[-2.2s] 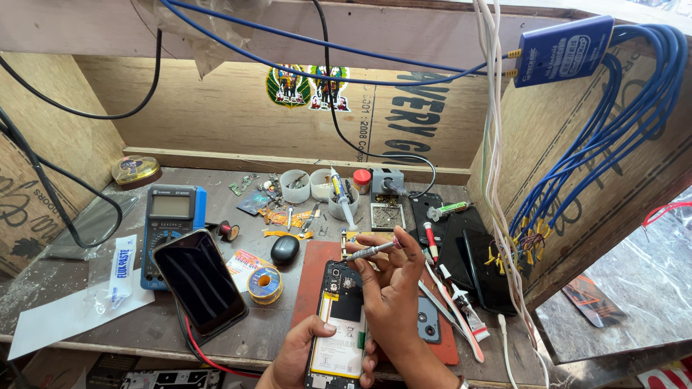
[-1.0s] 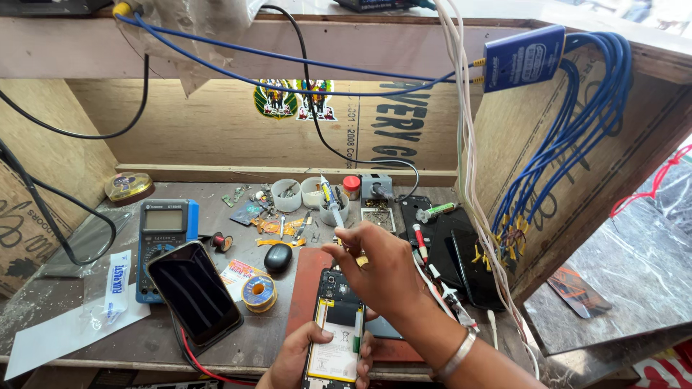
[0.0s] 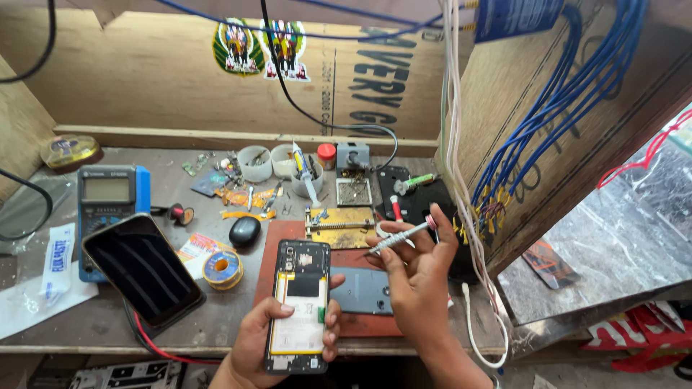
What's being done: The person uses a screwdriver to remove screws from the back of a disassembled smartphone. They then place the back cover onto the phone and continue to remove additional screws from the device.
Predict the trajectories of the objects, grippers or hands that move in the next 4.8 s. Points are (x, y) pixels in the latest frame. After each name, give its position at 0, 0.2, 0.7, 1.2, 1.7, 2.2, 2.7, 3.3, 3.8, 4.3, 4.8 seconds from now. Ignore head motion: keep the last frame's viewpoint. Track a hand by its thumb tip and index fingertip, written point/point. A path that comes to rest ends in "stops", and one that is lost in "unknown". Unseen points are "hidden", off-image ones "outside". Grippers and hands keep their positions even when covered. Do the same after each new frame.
silver precision screwdriver with pink cap: (400, 237) (381, 267) (373, 270) (391, 252) (331, 238) (327, 238) (324, 238) hidden hidden (393, 244) (368, 277)
left hand: (286, 310)/(342, 281) (287, 310)/(344, 280) (288, 311)/(344, 283) (293, 312)/(348, 284) (298, 312)/(342, 321) (298, 312)/(342, 319) (298, 311)/(343, 317) (298, 313)/(340, 314) (298, 315)/(338, 324) (284, 307)/(338, 277) (281, 306)/(335, 274)
right hand: (384, 253)/(424, 208) (374, 282)/(404, 236) (367, 286)/(392, 242) (376, 266)/(418, 228) (320, 253)/(353, 210) (319, 254)/(346, 212) (314, 256)/(339, 213) (302, 232)/(312, 210) (297, 229)/(312, 206) (374, 257)/(417, 214) (363, 293)/(384, 249)

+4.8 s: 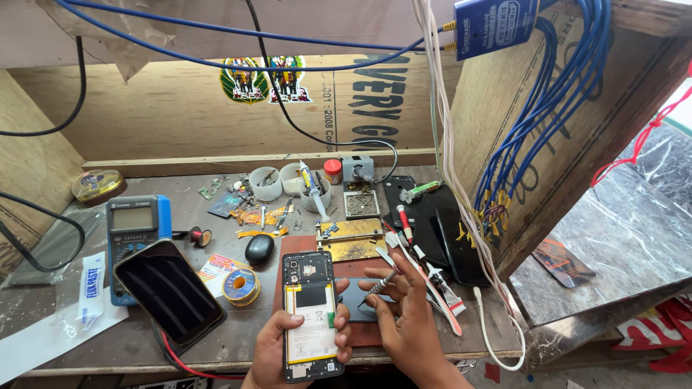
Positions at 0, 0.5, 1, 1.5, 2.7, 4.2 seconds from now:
silver precision screwdriver with pink cap: (381, 285) (384, 284) (393, 254) (388, 241) (346, 241) (347, 235)
left hand: (298, 318)/(348, 284) (299, 319)/(350, 285) (305, 321)/(358, 289) (308, 323)/(360, 291) (311, 322)/(353, 312) (314, 320)/(353, 318)
right hand: (377, 302)/(395, 257) (378, 300)/(399, 257) (385, 269)/(426, 227) (379, 255)/(418, 211) (337, 257)/(368, 210) (336, 253)/(368, 202)

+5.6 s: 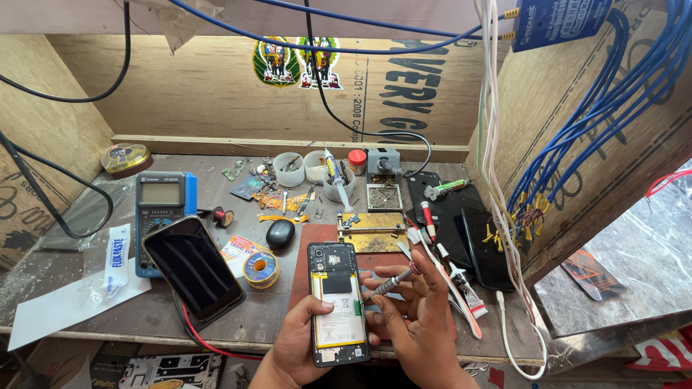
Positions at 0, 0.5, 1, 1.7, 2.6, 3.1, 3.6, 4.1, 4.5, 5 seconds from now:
disassembled smartphone with exposed battery: (337, 304) (338, 304) (325, 298) (312, 297) (322, 300) (339, 307) stops
silver precision screwdriver with pink cap: (391, 283) (394, 282) (425, 279) (386, 288) (413, 275) (377, 248) (367, 238) (362, 236) (343, 223) (380, 217)
left hand: (329, 303)/(371, 285) (328, 303)/(367, 281) (312, 298)/(356, 267) (297, 298)/(345, 263) (305, 301)/(354, 267) (329, 307)/(371, 304) (331, 306)/(373, 307) (331, 307)/(372, 307) (331, 309)/(372, 293) (331, 310)/(369, 301)
right hand: (379, 303)/(415, 253) (381, 301)/(417, 250) (408, 297)/(459, 252) (378, 307)/(405, 262) (397, 291)/(439, 248) (359, 262)/(408, 221) (353, 256)/(392, 212) (347, 255)/(380, 210) (346, 234)/(354, 207) (346, 227)/(354, 206)

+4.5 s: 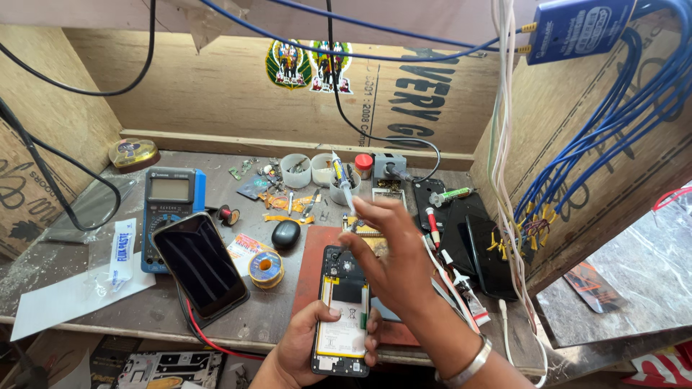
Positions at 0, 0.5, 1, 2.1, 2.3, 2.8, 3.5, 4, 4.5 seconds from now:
disassembled smartphone with exposed battery: (343, 310) (343, 312) (326, 302) (299, 298) (300, 300) (358, 309) (363, 340) (365, 344) (364, 348)
silver precision screwdriver with pink cap: (350, 225) (388, 221) (428, 217) hidden hidden hidden (438, 283) stops
small thin black phone part: hidden hidden hidden hidden hidden (415, 273) (411, 307) (403, 313) (401, 317)
left hand: (334, 310)/(375, 296) (334, 311)/(372, 304) (312, 306)/(362, 273) (283, 301)/(327, 261) (286, 304)/(330, 262) (336, 338)/(368, 265) (346, 347)/(385, 304) (348, 349)/(386, 307) (350, 357)/(386, 309)
right hand: (353, 236)/(362, 210) (353, 229)/(362, 209) (407, 243)/(442, 196) (351, 296)/(365, 293) (363, 290)/(371, 286) (441, 264)/(435, 254) (422, 307)/(420, 298) (414, 317)/(411, 307) (412, 323)/(408, 313)

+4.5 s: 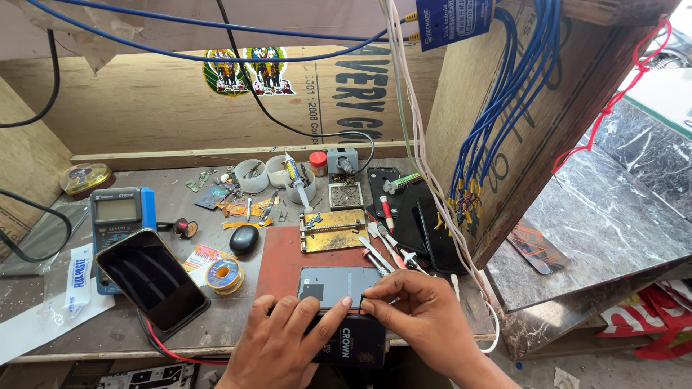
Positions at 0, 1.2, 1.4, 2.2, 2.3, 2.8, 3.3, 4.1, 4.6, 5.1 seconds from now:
disassembled smartphone with exposed battery: (328, 338) (285, 310) (270, 308) (297, 286) (298, 286) (300, 287) (303, 289) (312, 292) stops
small thin black phone part: (361, 304) hidden hidden hidden hidden hidden hidden (319, 253) (302, 254) (305, 245)
left hand: (318, 348)/(343, 298) (297, 349)/(293, 276) (271, 327)/(294, 263) (278, 285)/(318, 246) (279, 284)/(320, 246) (275, 279)/(320, 245) (286, 287)/(325, 248) (301, 292)/(336, 268) (306, 291)/(337, 268) (306, 290)/(342, 271)
right hand: (371, 308)/(367, 299) (390, 267)/(384, 257) (386, 281)/(384, 275) (378, 279)/(384, 272) (377, 278)/(383, 271) (382, 268)/(385, 268) (376, 273)/(378, 272) (324, 259)/(324, 251) (310, 259)/(312, 252) (312, 248)/(314, 242)

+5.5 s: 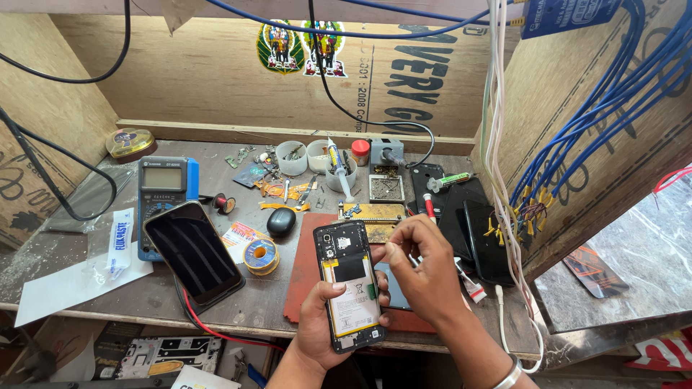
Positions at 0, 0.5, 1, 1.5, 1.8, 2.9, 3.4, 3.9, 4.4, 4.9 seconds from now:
left hand: (338, 284)/(382, 254) (338, 287)/(383, 253) (337, 287)/(384, 255) (337, 288)/(384, 255) (337, 287)/(384, 255) (339, 288)/(384, 255) (338, 287)/(384, 254) (307, 262)/(381, 253) (303, 257)/(380, 253) (302, 258)/(381, 254)
right hand: (392, 245)/(397, 248) (408, 258)/(412, 259) (412, 271)/(416, 269) (406, 279)/(412, 276) stops

